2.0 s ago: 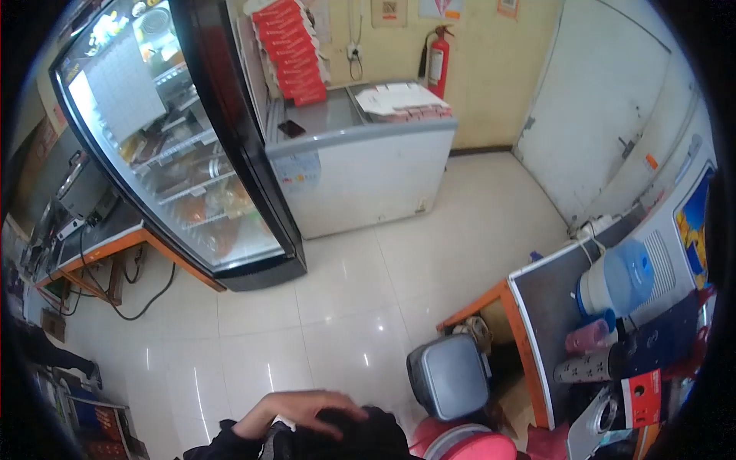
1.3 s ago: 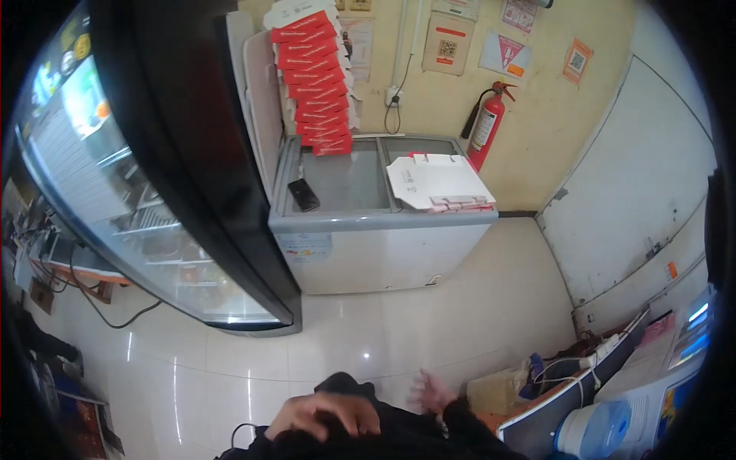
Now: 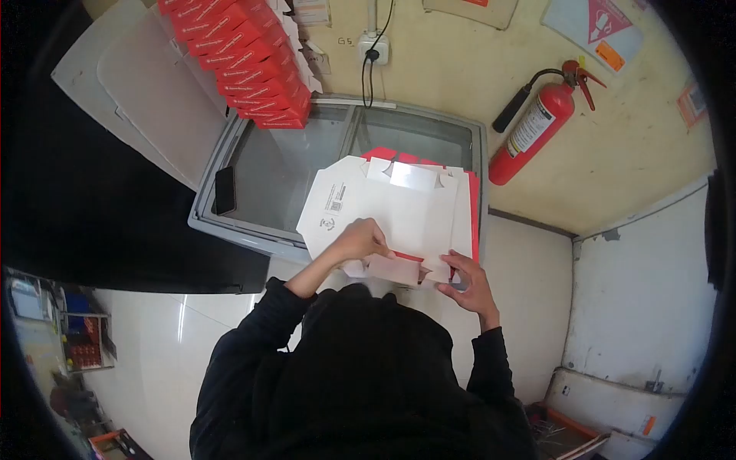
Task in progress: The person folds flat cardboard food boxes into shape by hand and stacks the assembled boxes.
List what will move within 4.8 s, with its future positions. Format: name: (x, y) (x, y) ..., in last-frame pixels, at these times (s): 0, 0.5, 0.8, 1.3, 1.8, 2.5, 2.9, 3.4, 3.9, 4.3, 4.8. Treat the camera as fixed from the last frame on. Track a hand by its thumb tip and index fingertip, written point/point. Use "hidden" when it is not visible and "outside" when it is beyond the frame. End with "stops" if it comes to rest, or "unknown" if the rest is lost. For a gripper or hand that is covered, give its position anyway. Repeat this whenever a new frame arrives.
red and white cardboard food box: (385, 216) (392, 209) (374, 211) (365, 212) (368, 203) (350, 202) (404, 244) (394, 251) (404, 234) (377, 221) (255, 173)
left hand: (389, 256)/(380, 253) (395, 232)/(395, 230) (395, 244)/(396, 237) (351, 229)/(348, 228) (371, 248)/(368, 217) (388, 241)/(388, 202) (391, 280)/(397, 268) (386, 253)/(385, 264) (403, 249)/(392, 249) (352, 252)/(347, 231) (276, 192)/(273, 173)
right hand: (438, 287)/(445, 259) (424, 238)/(424, 231) (419, 245)/(418, 236) (398, 230)/(390, 223) (392, 238)/(389, 229) (367, 271)/(405, 223) (420, 223)/(407, 212) (425, 252)/(425, 229) (431, 237)/(432, 223) (409, 218)/(416, 217) (313, 179)/(322, 182)

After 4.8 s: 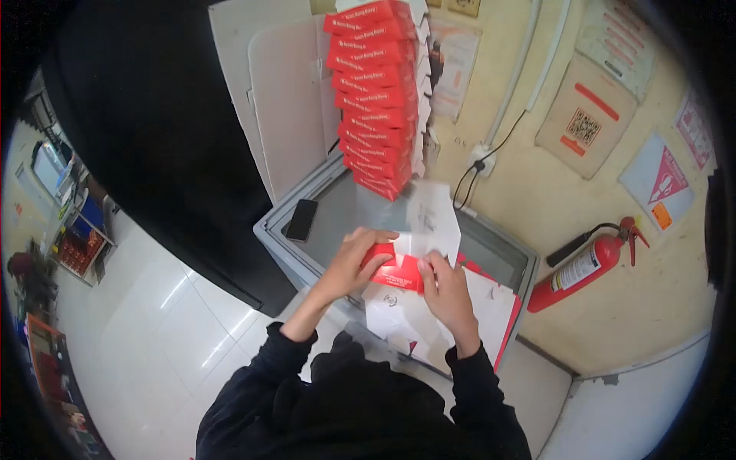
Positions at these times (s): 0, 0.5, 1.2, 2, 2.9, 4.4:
red and white cardboard food box: (408, 247) (350, 28) outside (360, 7) stops
red and white cardboard food box: (425, 322) (425, 322) (425, 322) (425, 322) (437, 309) (434, 287)
left hand: (388, 259)/(392, 242) (362, 80)/(375, 49) outside (427, 345)/(429, 342) (430, 361)/(432, 351) (423, 298)/(425, 288)
right hand: (423, 263)/(426, 268) (384, 124)/(400, 88) (325, 275)/(324, 267) (423, 231)/(424, 204) (458, 383)/(466, 363) (456, 326)/(456, 316)

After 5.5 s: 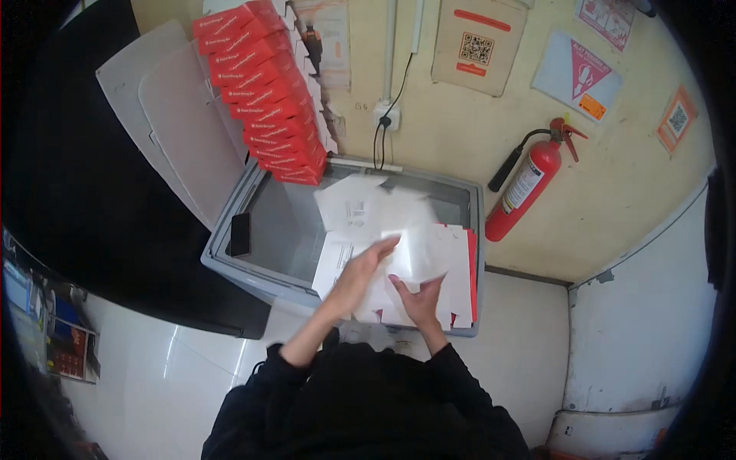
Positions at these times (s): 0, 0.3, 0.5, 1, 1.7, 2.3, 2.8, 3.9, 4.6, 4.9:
red and white cardboard food box: (391, 224) (379, 264) (388, 270) (394, 266) (357, 230) (243, 26) outside hidden hidden hidden
red and white cardboard food box: (397, 287) (397, 287) (397, 287) (397, 287) (397, 287) (397, 287) (397, 287) (394, 256) (395, 269) (395, 269)
left hand: (384, 261)/(393, 239) (383, 279)/(386, 278) (387, 284)/(389, 287) (389, 284)/(386, 284) (345, 248)/(350, 226) (265, 76)/(279, 43) outside (388, 295)/(389, 292) (394, 319)/(396, 302) (391, 313)/(392, 310)
right hand: (393, 276)/(430, 250) (415, 277)/(421, 250) (408, 274)/(405, 261) (411, 278)/(412, 264) (373, 235)/(379, 235) (283, 114)/(311, 74) (307, 214)/(321, 180) (436, 318)/(439, 295) (436, 324)/(433, 313) (437, 322)/(436, 311)

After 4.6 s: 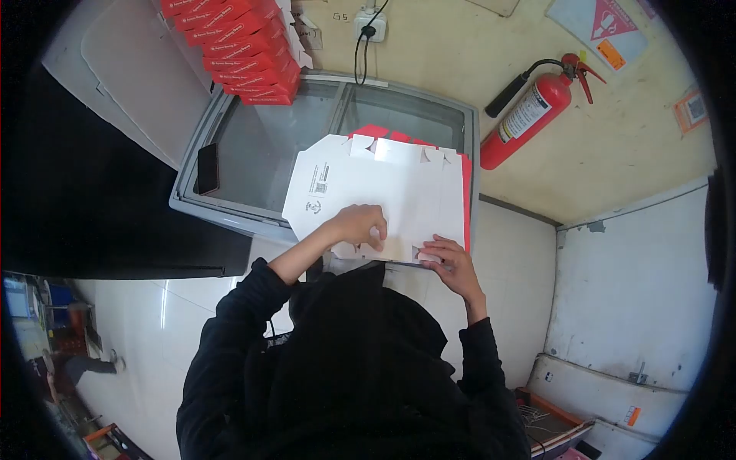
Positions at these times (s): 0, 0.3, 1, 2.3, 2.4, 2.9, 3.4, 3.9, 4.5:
red and white cardboard food box: (379, 198) (380, 198) (384, 196) (366, 175) (360, 176) (350, 163) (366, 132) (373, 111) (376, 168)
left hand: (378, 255)/(381, 235) (375, 248)/(376, 245) (380, 241)/(378, 241) (334, 210)/(337, 196) (324, 202)/(322, 190) (341, 188)/(348, 173) (356, 214)/(365, 195) (361, 148)/(381, 167) (372, 232)/(365, 220)
right hand: (426, 264)/(424, 250) (428, 261)/(427, 248) (438, 255)/(434, 248) (415, 196)/(413, 187) (407, 197)/(404, 188) (376, 200)/(369, 191) (412, 176)/(400, 169) (374, 204)/(407, 186) (395, 175)/(386, 161)

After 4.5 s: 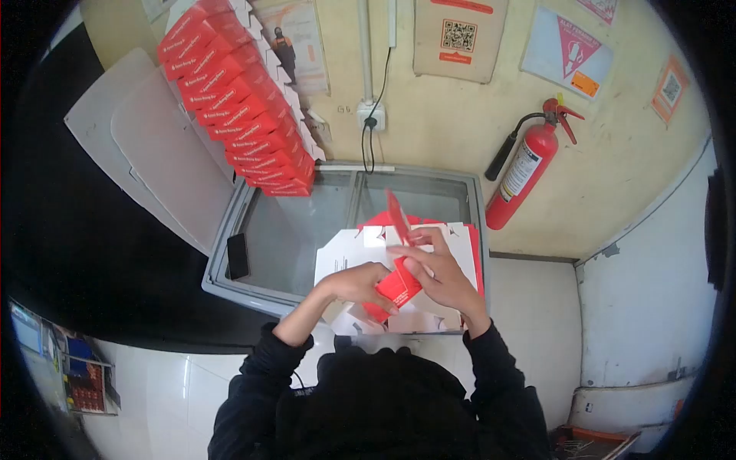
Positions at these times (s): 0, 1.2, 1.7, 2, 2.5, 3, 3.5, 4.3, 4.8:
red and white cardboard food box: (391, 264) (413, 249) (348, 220) (236, 106) outside (184, 16) stops
red and white cardboard food box: (362, 253) (362, 253) (362, 253) (362, 253) (362, 253) (362, 253) (393, 268) (387, 267) (363, 259)
left hand: (394, 311)/(387, 301) (388, 254)/(400, 252) (337, 249)/(344, 217) (262, 181)/(263, 139) outside (252, 50)/(253, 37) (401, 321)/(402, 308) (398, 284)/(396, 281) (347, 264)/(346, 260)
right hand: (407, 264)/(399, 253) (435, 254)/(444, 251) (357, 233)/(362, 232) (269, 165)/(276, 130) (358, 240)/(371, 217) (353, 299)/(357, 282) (456, 304)/(453, 298) (424, 283)/(423, 275) (389, 271)/(384, 262)

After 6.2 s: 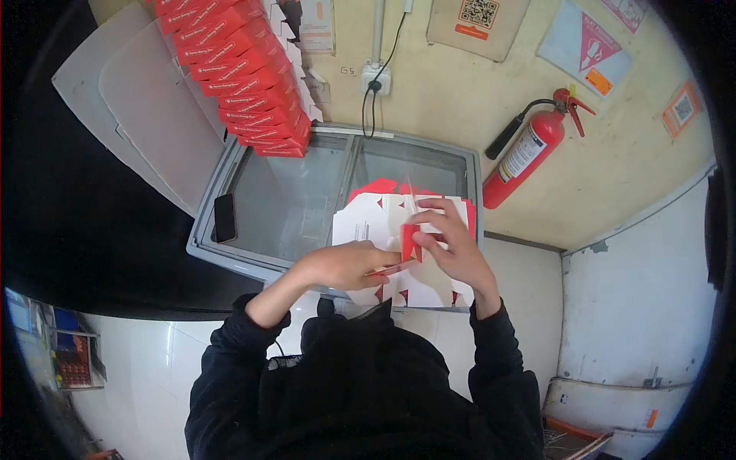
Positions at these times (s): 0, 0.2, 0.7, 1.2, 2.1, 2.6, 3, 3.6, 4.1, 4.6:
red and white cardboard food box: (403, 244) (391, 236) (397, 231) (402, 229) (214, 50) hidden outside hidden hidden hidden
stack of flat box blanks: (400, 253) (400, 253) (400, 253) (400, 253) (400, 253) (400, 253) (400, 253) (400, 253) (398, 254) (414, 227)
left hand: (388, 284)/(404, 266) (366, 268)/(377, 262) (386, 262)/(381, 266) (348, 257)/(346, 252) (241, 141)/(239, 101) unknown
right hand: (421, 233)/(414, 223) (445, 239)/(441, 234) (420, 249)/(427, 233) (422, 234)/(432, 234) (254, 117)/(246, 72) (278, 72)/(291, 36) (288, 170)/(296, 149) (463, 274)/(460, 270) (450, 263)/(470, 258) (470, 252)/(491, 227)

